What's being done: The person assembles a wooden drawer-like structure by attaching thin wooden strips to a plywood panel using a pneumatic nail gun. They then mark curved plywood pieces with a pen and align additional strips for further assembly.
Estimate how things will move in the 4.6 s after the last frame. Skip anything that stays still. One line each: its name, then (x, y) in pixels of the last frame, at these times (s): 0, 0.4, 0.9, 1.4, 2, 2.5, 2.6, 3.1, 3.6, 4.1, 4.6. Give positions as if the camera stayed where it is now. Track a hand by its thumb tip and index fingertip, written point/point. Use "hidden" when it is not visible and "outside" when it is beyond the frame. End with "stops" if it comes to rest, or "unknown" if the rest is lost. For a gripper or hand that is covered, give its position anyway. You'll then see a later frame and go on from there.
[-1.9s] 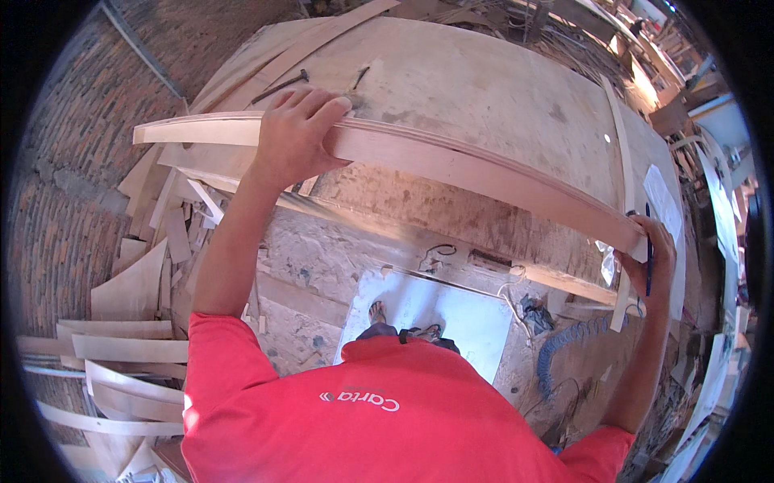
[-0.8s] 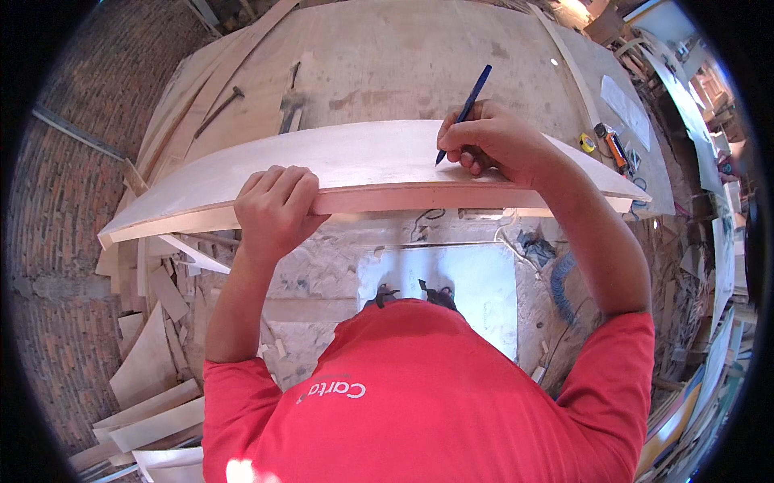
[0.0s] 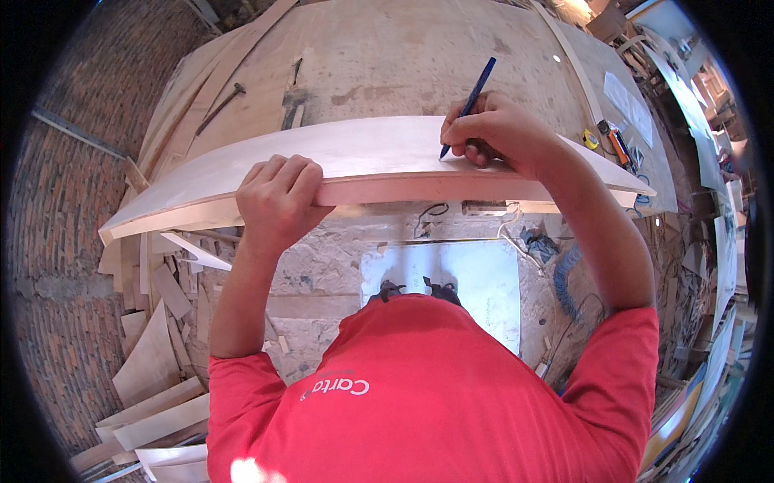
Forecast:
curved plywood panel with edge strips: (381, 159) (335, 134) (275, 116) (220, 140) (190, 173) (190, 179) (190, 177) (188, 182) (189, 181) (187, 184) (239, 167)
blue pen: (468, 107) (442, 122) (427, 95) (452, 101) (202, 90) (204, 129) (206, 130) (210, 140) (211, 137) (256, 98) (556, 214)
left hand: (326, 193)/(315, 171) (329, 144)/(313, 121) (253, 171)/(205, 84) (187, 172)/(163, 145) (192, 193)/(167, 175) (195, 204)/(170, 188) (194, 205)/(172, 190) (194, 210)/(173, 199) (196, 209)/(173, 196) (195, 208)/(177, 194) (194, 207)/(174, 188)
right hand: (449, 131)/(449, 136) (421, 142)/(409, 80) (400, 118)/(399, 65) (423, 126)/(432, 67) (188, 108)/(205, 115) (195, 154)/(203, 152) (196, 155)/(204, 153) (199, 165)/(207, 164) (200, 160)/(208, 158) (235, 106)/(247, 89) (550, 213)/(593, 211)

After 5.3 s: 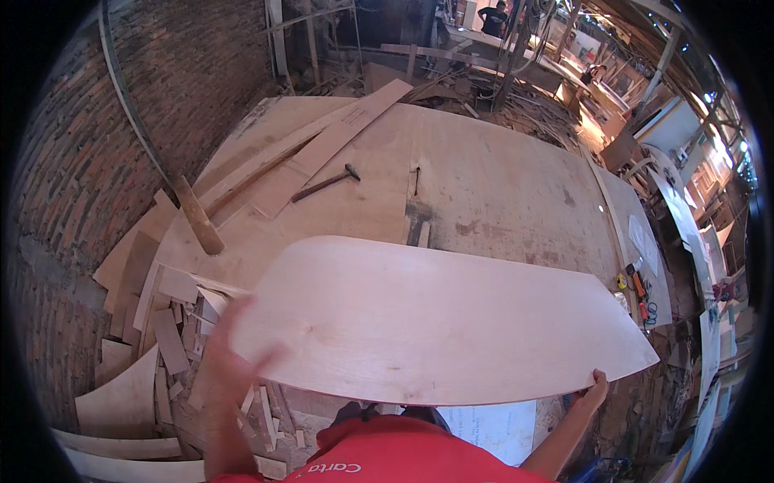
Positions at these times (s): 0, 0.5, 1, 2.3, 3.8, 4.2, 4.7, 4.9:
curved plywood panel with edge strips: (441, 320) (437, 333) (459, 322) (484, 277) (527, 317) (544, 335) (551, 363) (550, 366)
left hand: (281, 361)/(251, 314) (239, 311)/(257, 331) (247, 332)/(249, 343) (390, 366)/(394, 373) (439, 418)/(444, 421) (477, 444)/(469, 442) (498, 356)/(488, 356) (500, 360)/(494, 359)
right hand: (596, 368)/(597, 362) (581, 385)/(581, 379) (569, 361)/(582, 360) (506, 397)/(501, 399) (513, 451)/(495, 445) (541, 451)/(522, 445) outside/(549, 475) outside/(549, 481)

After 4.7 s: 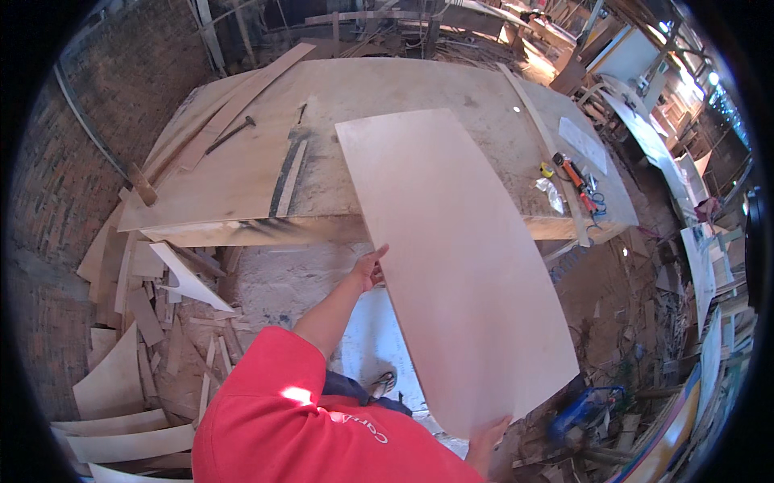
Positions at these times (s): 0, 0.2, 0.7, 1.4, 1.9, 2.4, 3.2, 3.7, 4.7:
curved plywood panel with edge strips: (457, 254) (459, 258) (421, 263) (362, 246) (367, 211) (397, 172) (371, 177) (365, 184) (350, 173)
blue pen: hidden hidden hidden hidden hidden hidden (491, 155) (457, 167) (465, 174)
left hand: (384, 246)/(384, 253) (390, 252)/(389, 254) (348, 289)/(348, 289) (298, 310)/(304, 312) (297, 273)/(297, 275) (289, 177)/(275, 183) (309, 187)/(292, 191) (310, 204)/(292, 206) (317, 191)/(293, 197)
right hand: (512, 416)/(501, 402) (511, 417)/(506, 411) (535, 399)/(528, 393) (529, 283)/(524, 289) (528, 230)/(524, 239) (553, 183)/(544, 197) (480, 150)/(470, 162) (438, 178)/(441, 186) (435, 178)/(433, 159)

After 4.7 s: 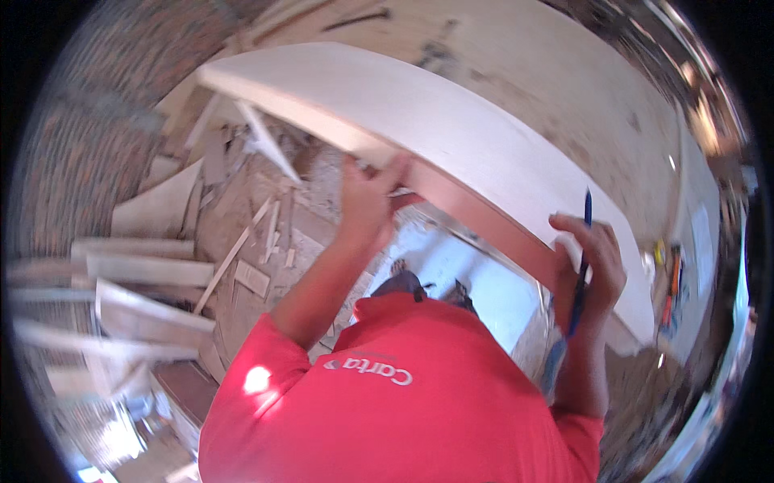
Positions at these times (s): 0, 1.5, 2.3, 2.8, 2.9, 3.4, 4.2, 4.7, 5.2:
curved plywood panel with edge strips: (453, 157) (332, 91) (331, 99) (310, 92) (308, 87) (347, 79) (290, 44) (287, 56) (297, 61)
blue pen: (582, 263) (407, 117) (353, 96) (409, 167) (415, 181) (472, 180) (416, 71) (225, 32) (228, 36)
left hand: (406, 153)/(379, 140) (308, 103)/(309, 96) (307, 113)/(308, 106) (312, 114)/(312, 107) (312, 111)/(312, 104) (317, 101)/(318, 67) (279, 69)/(277, 51) (281, 70)/(286, 58) (295, 69)/(298, 52)
right hand: (548, 237)/(561, 212) (389, 102)/(409, 100) (329, 103)/(333, 116) (395, 145)/(416, 118) (399, 180)/(425, 132) (457, 179)/(477, 138) (407, 59)/(451, 16) (217, 43)/(225, 46) (218, 50)/(228, 51)

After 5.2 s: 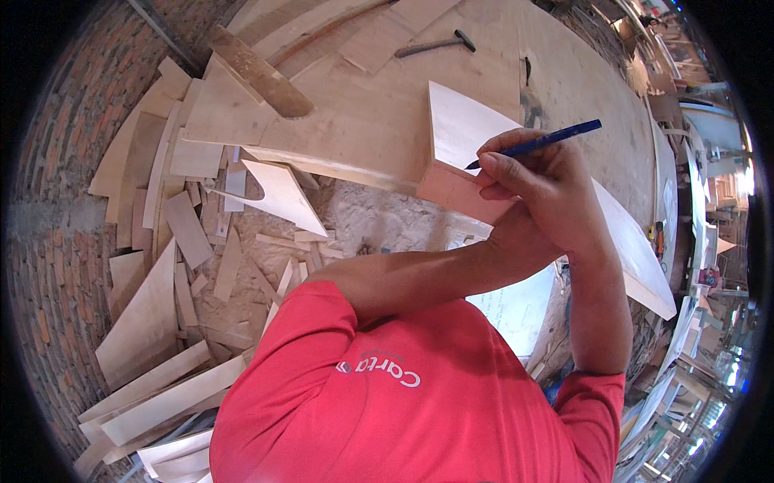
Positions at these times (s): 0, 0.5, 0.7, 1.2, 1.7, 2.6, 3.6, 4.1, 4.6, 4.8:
curved plywood panel with edge strips: (562, 193) (559, 195) (561, 195) (565, 196) (572, 200) (575, 249) (542, 212) (546, 194) (530, 195) (539, 196)
blue pen: (535, 144) (529, 147) (529, 146) (526, 142) (529, 159) (611, 339) (573, 305) (574, 296) (612, 276) (614, 271)
left hand: (549, 197)/(558, 177) (552, 206)/(560, 184) (548, 204)/(557, 183) (562, 219)/(567, 198) (548, 221)/(554, 204) (443, 266)/(453, 250) (399, 252)/(420, 219) (398, 217)/(388, 195) (503, 278)/(506, 276) (544, 269)/(540, 266)
right hand: (487, 157)/(484, 154) (484, 159)/(481, 158) (484, 159)/(482, 160) (484, 157)/(480, 157) (498, 173)/(490, 166) (627, 335)/(609, 328) (580, 295)/(573, 292) (588, 291)/(569, 286) (622, 266)/(611, 270) (618, 257)/(606, 260)

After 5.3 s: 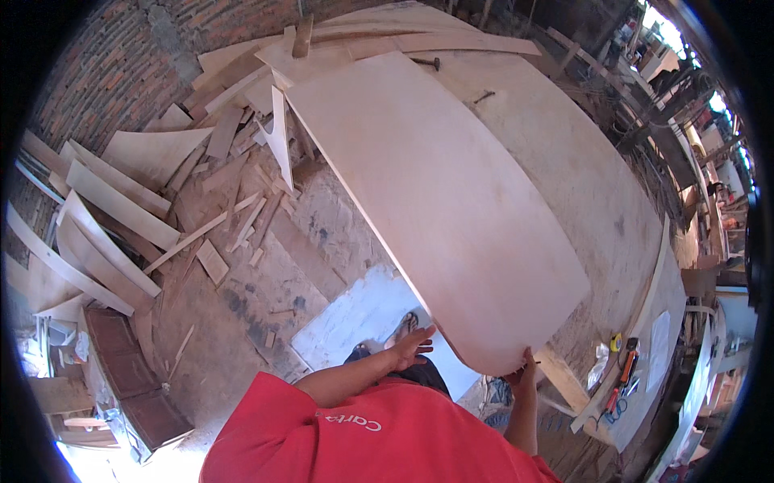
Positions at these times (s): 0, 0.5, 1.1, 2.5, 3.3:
curved plywood panel with edge strips: (441, 205) (442, 224) (459, 238) (467, 267) (465, 268)
blue pen: (527, 367) (502, 370) (569, 369) (607, 296) (604, 296)
left hand: (432, 325)/(428, 330) (439, 366)/(442, 360) (475, 356)/(474, 350) (369, 416)/(368, 399) (370, 416)/(363, 396)
right hand: (530, 347)/(515, 346) (501, 355)/(483, 361) (562, 363)/(557, 358) (591, 321)/(588, 319) (588, 320)/(586, 317)

